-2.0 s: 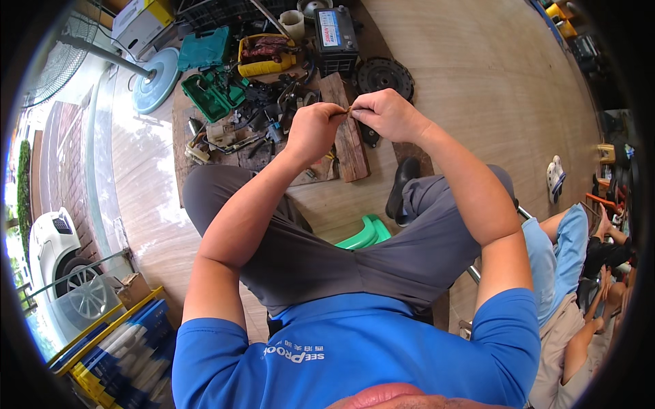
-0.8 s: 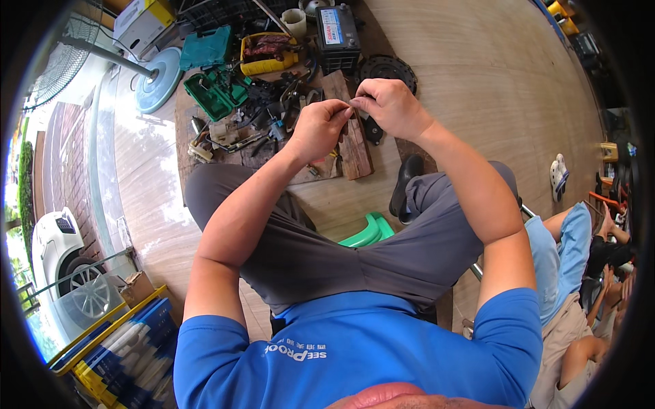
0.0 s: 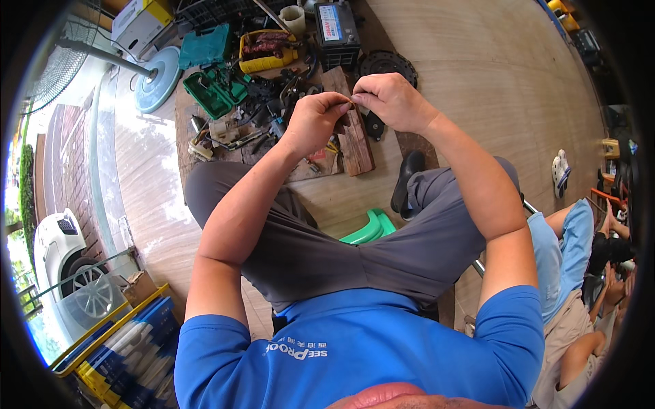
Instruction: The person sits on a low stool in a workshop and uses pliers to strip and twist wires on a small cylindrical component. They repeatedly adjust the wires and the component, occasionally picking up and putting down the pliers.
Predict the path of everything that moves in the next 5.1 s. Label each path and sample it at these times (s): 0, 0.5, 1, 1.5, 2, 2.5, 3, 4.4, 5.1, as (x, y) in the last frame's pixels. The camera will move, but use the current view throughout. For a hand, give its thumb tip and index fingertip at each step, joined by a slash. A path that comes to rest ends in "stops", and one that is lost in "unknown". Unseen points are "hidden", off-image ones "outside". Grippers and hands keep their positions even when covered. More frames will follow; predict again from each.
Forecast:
short twisted copper wire: (351, 100) (352, 99) (350, 99) (350, 102) (336, 82) (349, 87) (350, 100) (350, 108) (347, 102)
left hand: (346, 107)/(352, 107) (346, 111)/(350, 98) (347, 106)/(347, 98) (341, 104)/(350, 108) (336, 93)/(337, 96) (344, 94)/(345, 81) (346, 102)/(352, 94) (344, 108)/(344, 105) (345, 98)/(342, 100)
right hand: (358, 97)/(358, 95) (355, 97)/(359, 97) (359, 93)/(361, 92) (357, 94)/(357, 92) (349, 94)/(344, 89) (354, 95)/(350, 99) (346, 116)/(343, 123) (354, 117)/(353, 112) (349, 111)/(352, 108)

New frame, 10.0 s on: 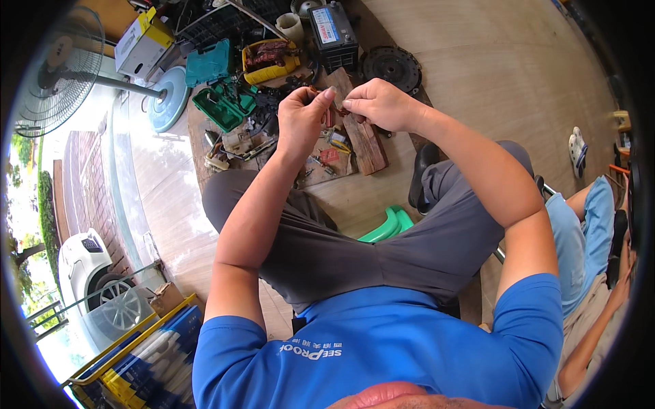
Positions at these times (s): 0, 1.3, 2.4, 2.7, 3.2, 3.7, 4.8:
short twisted copper wire: (334, 101) (324, 95) (333, 103) (330, 102) (348, 109) (352, 112) (343, 105)
left hand: (333, 91)/(326, 105) (314, 93)/(321, 92) (330, 102)/(330, 108) (327, 103)/(328, 105) (342, 113)/(344, 112) (351, 118)/(350, 115) (338, 105)/(335, 107)
right hand: (343, 105)/(349, 116) (335, 115)/(345, 110) (341, 119)/(348, 113) (338, 116)/(346, 113) (352, 119)/(353, 113) (359, 118)/(360, 115) (347, 120)/(351, 112)

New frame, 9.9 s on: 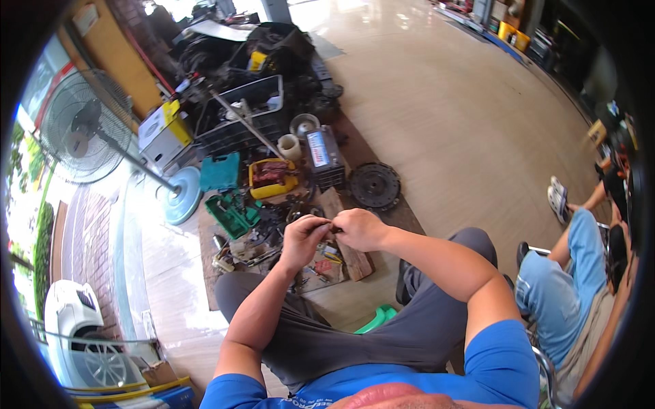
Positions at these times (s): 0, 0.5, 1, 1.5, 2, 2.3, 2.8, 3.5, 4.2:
short twisted copper wire: (332, 225) (330, 225) (328, 221) (325, 213) (326, 217) (328, 219) (327, 218) (327, 222) (318, 219)
left hand: (326, 226)/(330, 224) (323, 219)/(328, 220) (319, 217)/(321, 215) (314, 215)/(317, 211) (317, 216)/(319, 221) (319, 215)/(322, 218) (319, 214)/(322, 216) (320, 220)/(322, 219) (311, 214)/(316, 226)
right hand: (337, 236)/(340, 231) (339, 236)/(339, 231) (336, 225)/(335, 224) (338, 218)/(335, 215) (339, 222)/(337, 214) (339, 220)/(339, 217) (338, 222)/(337, 217) (338, 232)/(333, 227) (331, 229)/(336, 225)

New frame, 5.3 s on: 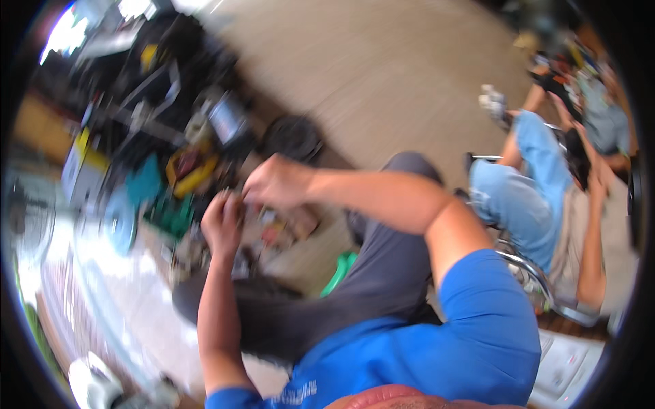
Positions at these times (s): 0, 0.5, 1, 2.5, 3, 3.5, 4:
short twisted copper wire: (237, 194) (246, 189) (247, 196) (253, 190) (249, 193) (249, 186) (234, 191)
left hand: (233, 196)/(240, 200) (238, 191)/(245, 192) (241, 195)/(253, 208) (248, 190)/(254, 199) (249, 195)/(253, 202) (241, 188)/(247, 192) (227, 199)/(230, 193)
right hand: (252, 199)/(250, 196) (256, 189)/(253, 184) (262, 201)/(263, 199) (269, 194)/(272, 188) (269, 203)/(272, 196) (267, 189)/(270, 182) (256, 190)/(255, 188)

